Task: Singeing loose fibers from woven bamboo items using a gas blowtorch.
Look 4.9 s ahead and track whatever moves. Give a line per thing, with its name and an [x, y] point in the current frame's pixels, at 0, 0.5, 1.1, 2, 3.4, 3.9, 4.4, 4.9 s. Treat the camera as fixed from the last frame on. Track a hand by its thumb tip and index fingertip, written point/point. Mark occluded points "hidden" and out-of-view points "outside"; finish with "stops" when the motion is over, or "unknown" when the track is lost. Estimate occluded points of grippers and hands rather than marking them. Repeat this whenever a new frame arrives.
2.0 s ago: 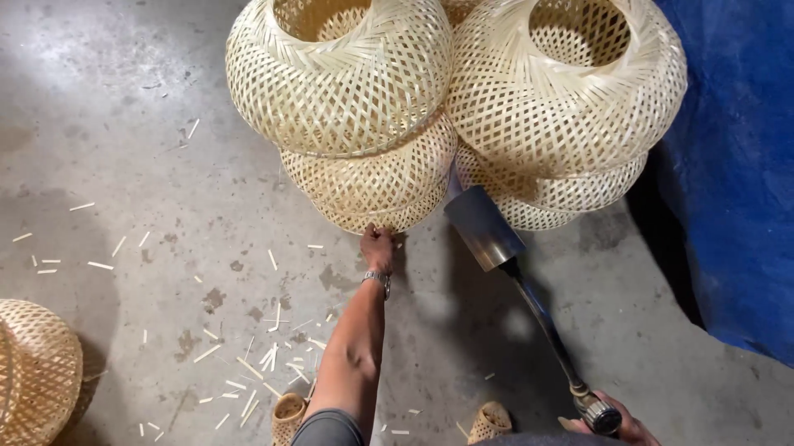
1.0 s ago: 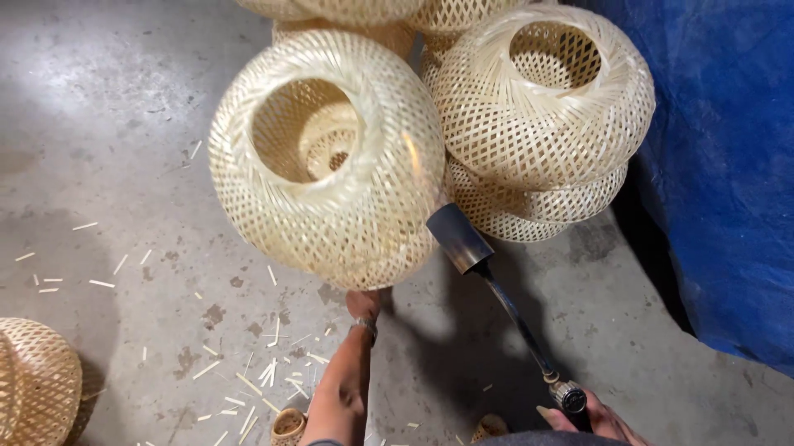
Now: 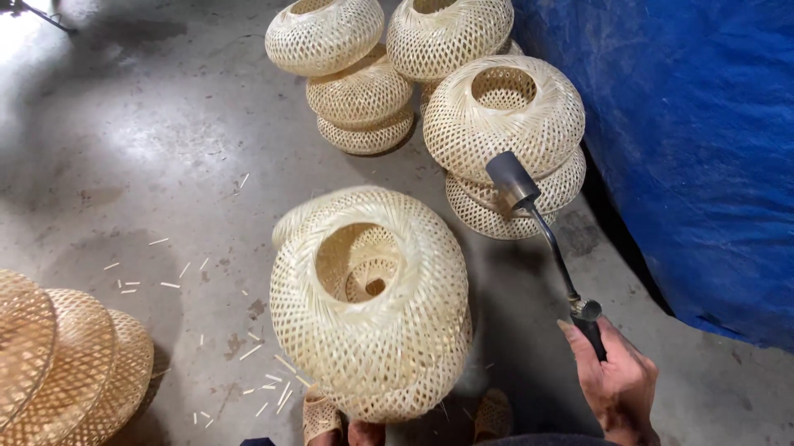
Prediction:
gas blowtorch: [556, 254] [561, 247] [552, 275] outside [402, 284] [349, 279] [371, 263] [420, 271]
woven bamboo lampshade: [368, 287] [379, 334] [358, 368] outside [347, 439] [344, 439] [347, 428] [365, 406]
stack of woven bamboo lampshades: [399, 390] [395, 387] [399, 434] stops
left hand: [384, 414]/[375, 416] outside [397, 405]/[366, 321] outside/[371, 415] [281, 407]/[260, 386] [271, 406]/[263, 384] [268, 407]/[274, 382] [277, 390]/[292, 375]
right hand: [569, 327]/[587, 312] [573, 323]/[590, 311] [596, 349]/[617, 334] outside [447, 323]/[493, 293] [392, 302]/[440, 269] [405, 276]/[464, 265] [472, 288]/[533, 290]

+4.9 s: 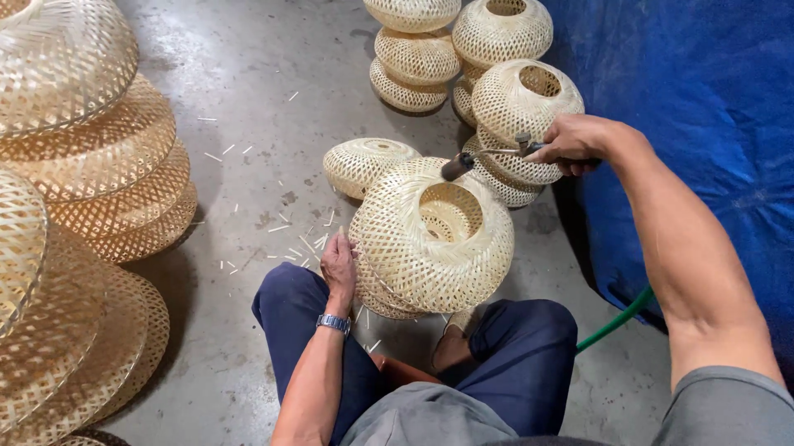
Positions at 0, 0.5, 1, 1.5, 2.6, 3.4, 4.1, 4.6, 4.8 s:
gas blowtorch: [499, 151] [546, 177] [572, 209] [574, 219] [569, 320] [508, 317] [462, 272] [431, 231] [429, 208]
woven bamboo lampshade: [433, 233] [440, 230] [444, 226] [444, 228] [448, 242] stops
left hand: [343, 235]/[348, 233] [348, 236]/[356, 243] [349, 235]/[357, 249] [348, 237]/[356, 247] [340, 244]/[349, 253] [331, 242]/[342, 249] [320, 245]/[331, 248] [319, 248]/[333, 252] [323, 249]/[337, 255]
right hand: [529, 162]/[561, 169] [576, 194]/[606, 206] [601, 237]/[624, 253] [602, 251]/[626, 271] [605, 376]/[618, 360] [553, 365]/[569, 350] [508, 295]/[528, 283] [472, 245]/[492, 237] [457, 224]/[486, 215]

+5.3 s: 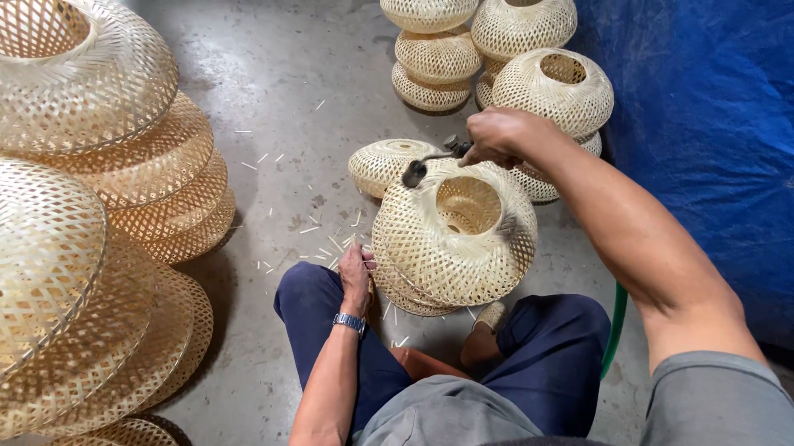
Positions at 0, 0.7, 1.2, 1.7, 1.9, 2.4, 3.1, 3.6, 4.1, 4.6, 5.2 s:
gas blowtorch: [438, 156] [497, 169] [478, 143] [553, 195] [573, 233] [538, 280] [506, 247] [526, 256] [549, 236] [541, 232] [561, 219]
woven bamboo lampshade: [457, 229] [457, 229] [457, 229] [457, 229] [457, 229] [457, 229] [484, 239] [466, 226] [481, 161] [501, 152] [514, 156]
left hand: [354, 242]/[368, 248] [357, 243]/[368, 249] [359, 246]/[370, 254] [363, 250]/[374, 261] [364, 251]/[375, 263] [363, 246]/[372, 258] [471, 260]/[468, 235] [490, 268]/[483, 260] [470, 246]/[463, 239] [455, 236]/[452, 229] [467, 233]/[467, 224]
right hand: [462, 169]/[498, 161] [524, 193]/[557, 186] [499, 158]/[532, 165] [580, 223]/[605, 223] [600, 271]/[619, 273] [581, 322]/[590, 314] [520, 298]/[532, 281] [536, 308]/[552, 292] [583, 265]/[592, 268] [574, 275]/[582, 271] [582, 283]/[598, 259]

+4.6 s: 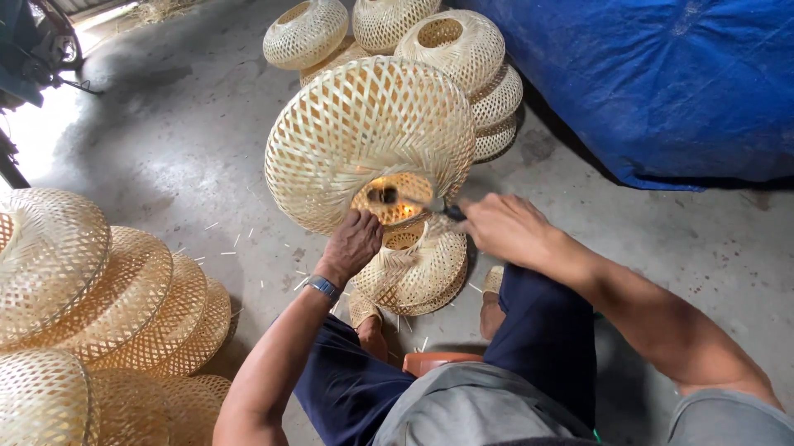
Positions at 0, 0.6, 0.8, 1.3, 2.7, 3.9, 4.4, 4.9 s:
gas blowtorch: [419, 202] [422, 185] [430, 182] [410, 186] [441, 193] [417, 193] [395, 164] [393, 150]
woven bamboo lampshade: [371, 149] [373, 148] [370, 148] [379, 157] [401, 194] [348, 195] [330, 169] [319, 155]
left hand: [373, 238]/[368, 233] [371, 233]/[370, 224] [371, 232]/[371, 222] [375, 239]/[374, 231] [407, 255]/[402, 247] [422, 250]/[412, 252] [392, 244]/[383, 242] [372, 237]/[364, 232]
right hand: [463, 224]/[475, 216] [467, 229]/[474, 201] [468, 226]/[479, 198] [452, 222]/[458, 202] [485, 235]/[486, 211] [459, 207]/[460, 202] [426, 170]/[431, 172] [428, 163]/[433, 167]

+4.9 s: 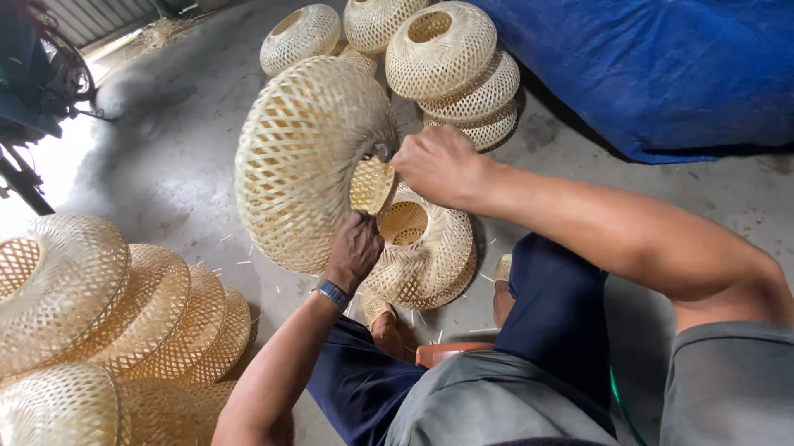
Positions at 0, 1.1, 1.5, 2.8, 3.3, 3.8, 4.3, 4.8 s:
gas blowtorch: [382, 154] [409, 190] [412, 194] [419, 202] [438, 177] [417, 190] [418, 187] [409, 165]
woven bamboo lampshade: [318, 165] [339, 151] [350, 145] [394, 154] [403, 173] [377, 220] [353, 201] [343, 163]
left hand: [374, 240]/[366, 236] [359, 245]/[365, 216] [355, 241]/[353, 232] [369, 255]/[372, 246] [384, 252]/[390, 236] [402, 247]/[406, 239] [417, 253]/[406, 253] [389, 249]/[380, 246]
right hand: [418, 163]/[424, 166] [448, 202]/[465, 192] [454, 213]/[463, 197] [478, 223]/[468, 214] [481, 215]/[476, 190] [460, 224]/[460, 195] [460, 192]/[465, 194] [434, 161]/[452, 158]

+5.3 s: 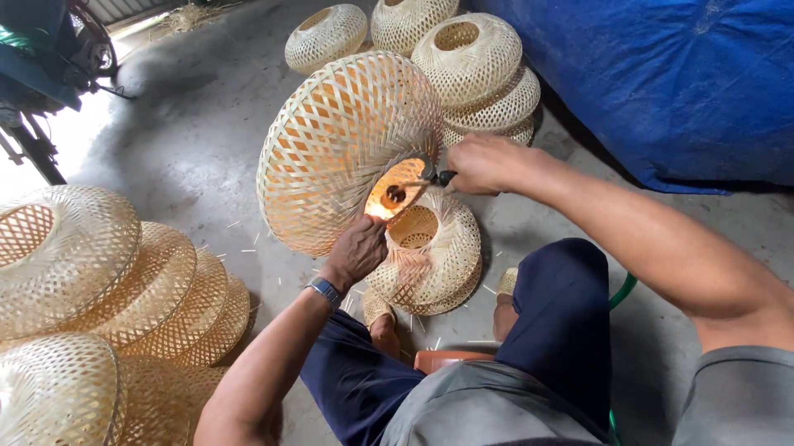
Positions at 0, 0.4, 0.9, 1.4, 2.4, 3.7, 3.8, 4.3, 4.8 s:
gas blowtorch: [422, 183] [432, 193] [430, 193] [502, 212] [455, 241] [456, 236] [458, 231] [468, 218] [461, 228]
woven bamboo lampshade: [351, 155] [353, 162] [364, 183] [306, 178] [271, 152] [262, 157] [256, 157] [263, 159] [256, 157]
left hand: [376, 245]/[370, 239] [380, 249]/[376, 244] [388, 261]/[399, 235] [313, 179]/[293, 161] [227, 187]/[238, 164] [219, 195]/[235, 171] [215, 196]/[229, 171] [212, 197]/[223, 170] [193, 201]/[212, 169]
right hand: [449, 190]/[472, 180] [461, 207]/[476, 196] [476, 228]/[474, 202] [545, 268]/[550, 245] [515, 291]/[516, 267] [511, 289]/[512, 263] [511, 290]/[512, 264] [518, 273]/[518, 251] [515, 283]/[514, 256]

